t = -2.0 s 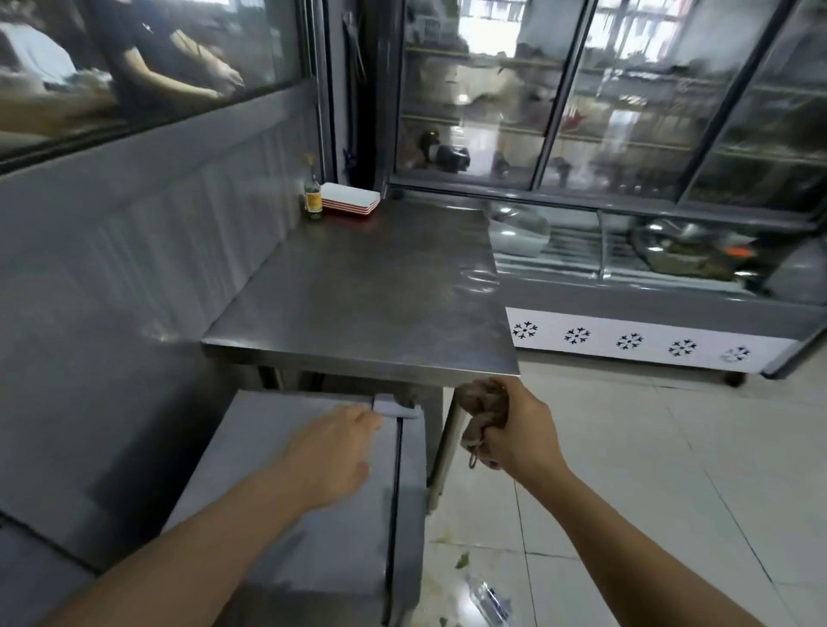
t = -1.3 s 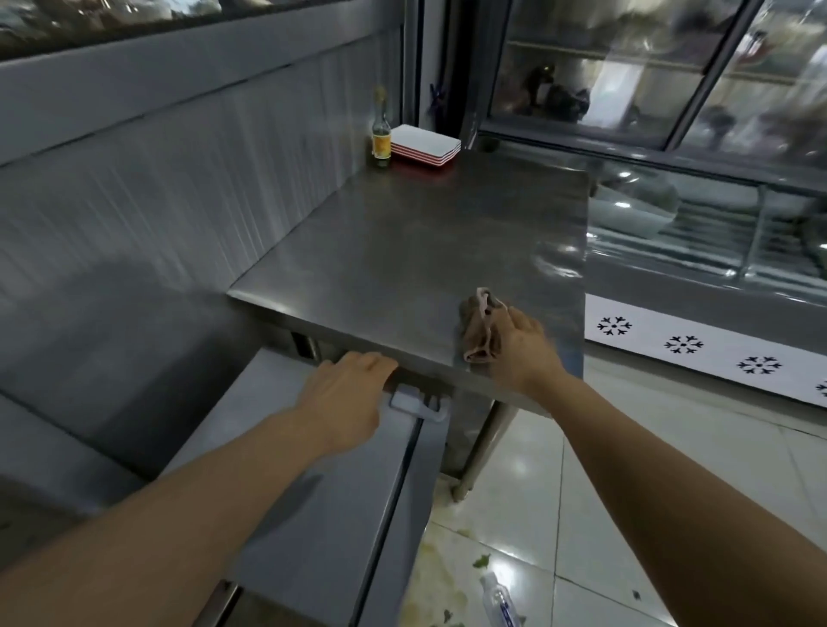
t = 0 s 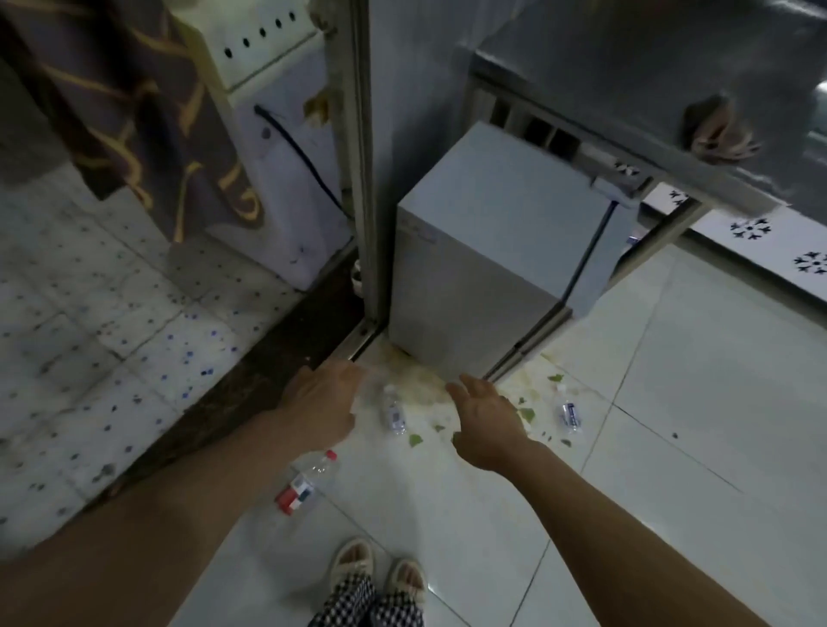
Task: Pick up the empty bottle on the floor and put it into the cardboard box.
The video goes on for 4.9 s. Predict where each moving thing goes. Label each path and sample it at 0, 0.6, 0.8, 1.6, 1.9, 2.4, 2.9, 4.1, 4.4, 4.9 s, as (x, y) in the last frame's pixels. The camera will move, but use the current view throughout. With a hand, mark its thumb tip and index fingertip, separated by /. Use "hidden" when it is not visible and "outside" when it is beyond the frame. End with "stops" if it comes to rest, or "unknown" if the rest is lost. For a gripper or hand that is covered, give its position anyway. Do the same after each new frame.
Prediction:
clear bottle with red cap and red label: (301, 487) (301, 487) (301, 487) (331, 466) (353, 455) (515, 469) outside (642, 415) (586, 429) (573, 434)
small clear bottle with white cap and blue label: (393, 411) (393, 411) (393, 411) (394, 416) (406, 433) (516, 464) (705, 487) (635, 407) (596, 406) (591, 418)
left hand: (356, 407)/(366, 373) (312, 488)/(311, 459) (318, 490)/(312, 459) (323, 481)/(307, 460) (341, 468)/(324, 444) (451, 466)/(436, 429) (646, 483)/(621, 441) (611, 415)/(580, 407) (573, 424)/(547, 420) (577, 429)/(558, 415)
right hand: (458, 430)/(449, 381) (397, 459)/(401, 425) (389, 452)/(396, 421) (392, 430)/(403, 406) (403, 452)/(418, 422) (507, 483)/(532, 450) (708, 518)/(730, 482) (640, 418)/(641, 393) (602, 420)/(604, 395) (609, 433)/(603, 407)

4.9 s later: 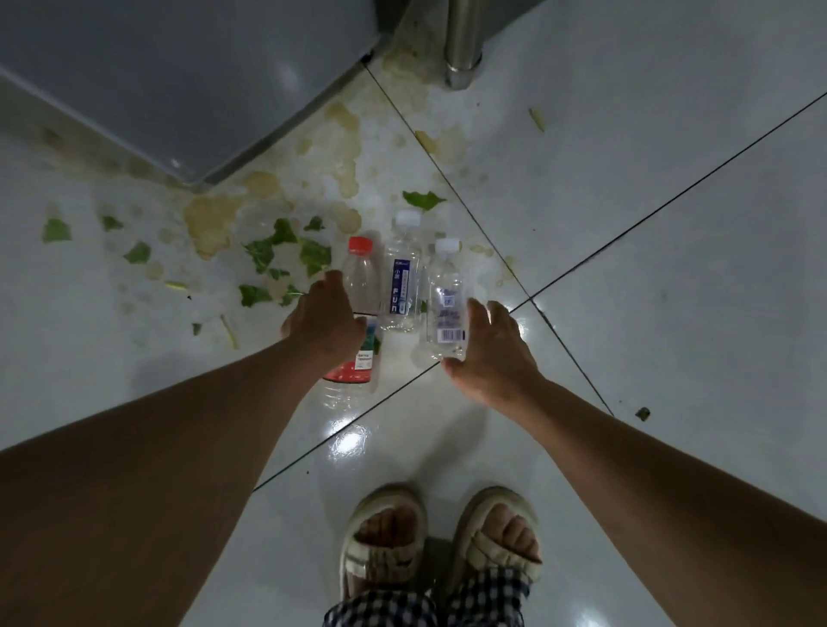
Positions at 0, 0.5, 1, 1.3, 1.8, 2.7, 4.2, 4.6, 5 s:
clear bottle with red cap and red label: (354, 326) (361, 350) stops
pink plastic bottle: outside outside outside outside outside outside outside (764, 130) (599, 207)
left hand: (365, 318)/(339, 274) (461, 223)/(482, 54) unknown
right hand: (441, 356)/(469, 292) (763, 445)/(764, 274) unknown

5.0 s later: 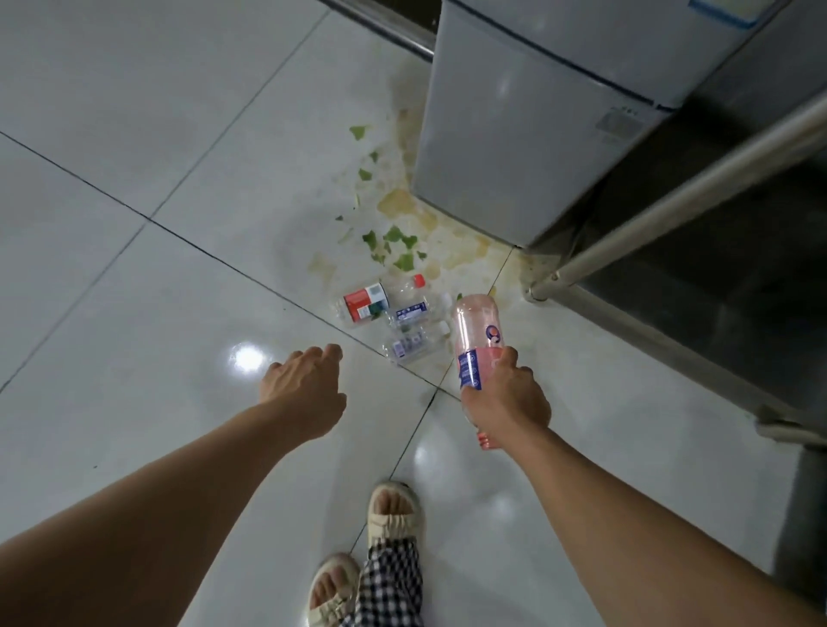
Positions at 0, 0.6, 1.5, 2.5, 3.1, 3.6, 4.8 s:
small clear bottle with white cap and blue label: (413, 343) (413, 343) (413, 328) (602, 173) hidden hidden hidden
pink plastic bottle: (479, 356) (459, 353) (462, 352) (826, 381) hidden hidden hidden
left hand: (344, 380)/(339, 340) (396, 359)/(389, 333) (404, 349)/(388, 317) (523, 230)/(520, 52) unknown
right hand: (466, 384)/(507, 351) (441, 370)/(476, 353) (443, 368)/(482, 350) (810, 529)/outside unknown

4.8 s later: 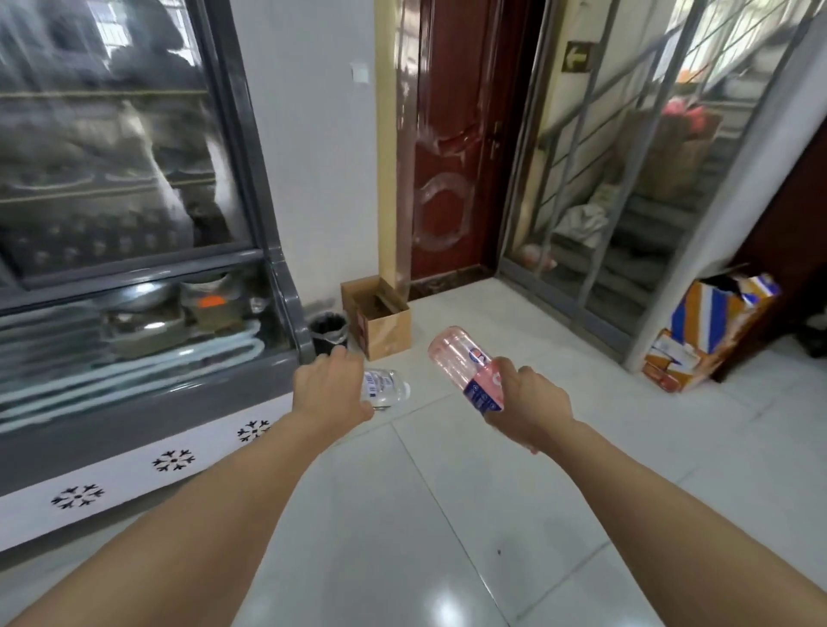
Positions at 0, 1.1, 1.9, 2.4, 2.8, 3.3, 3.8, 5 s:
small clear bottle with white cap and blue label: (377, 388) (452, 212) (433, 183) (409, 197) (390, 213) (385, 242) (379, 292) (377, 293)
pink plastic bottle: (470, 372) (489, 208) (456, 176) (418, 191) (394, 207) (377, 238) (372, 288) (369, 287)
left hand: (367, 403)/(354, 366) (451, 213)/(440, 204) (432, 183)/(421, 178) (410, 199)/(398, 196) (391, 216)/(379, 218) (389, 246)/(382, 252) (383, 296)/(379, 301) (375, 295)/(366, 299)
right hand: (487, 407)/(496, 358) (497, 221)/(498, 203) (464, 182)/(460, 173) (429, 195)/(417, 187) (404, 208)/(392, 204) (388, 236)/(374, 237) (380, 286)/(369, 286) (378, 287)/(367, 290)

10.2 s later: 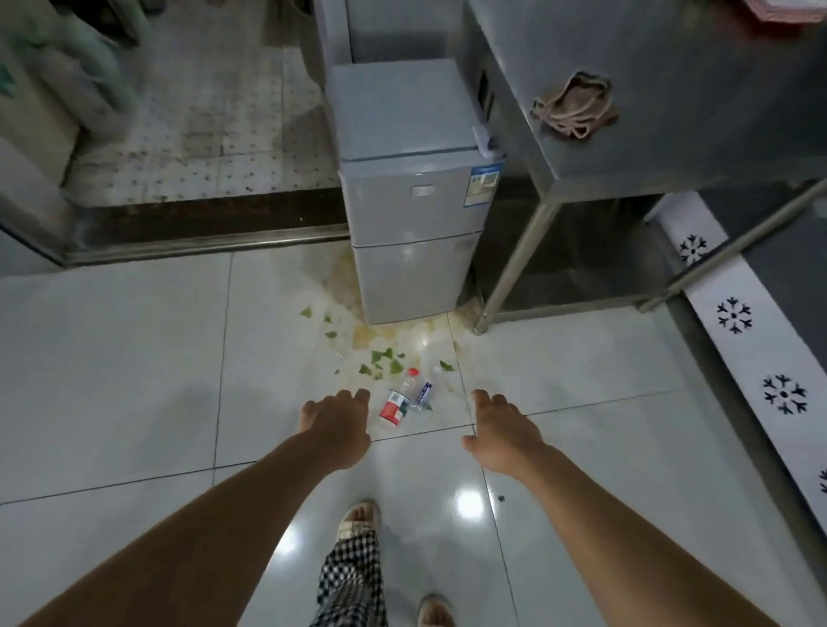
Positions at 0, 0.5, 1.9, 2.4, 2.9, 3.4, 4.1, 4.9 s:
clear bottle with red cap and red label: (398, 402) (398, 402) (385, 382) (392, 325) (492, 328) outside hidden hidden
small clear bottle with white cap and blue label: (425, 393) (425, 393) (433, 384) (453, 332) (603, 376) outside hidden hidden
left hand: (369, 425)/(362, 394) (378, 396)/(372, 378) (387, 395)/(371, 378) (391, 346)/(372, 320) (481, 358)/(467, 309) outside unknown
right hand: (462, 431)/(476, 394) (421, 406)/(436, 386) (425, 387)/(445, 382) (446, 345)/(471, 328) (587, 394)/(637, 373) outside unknown

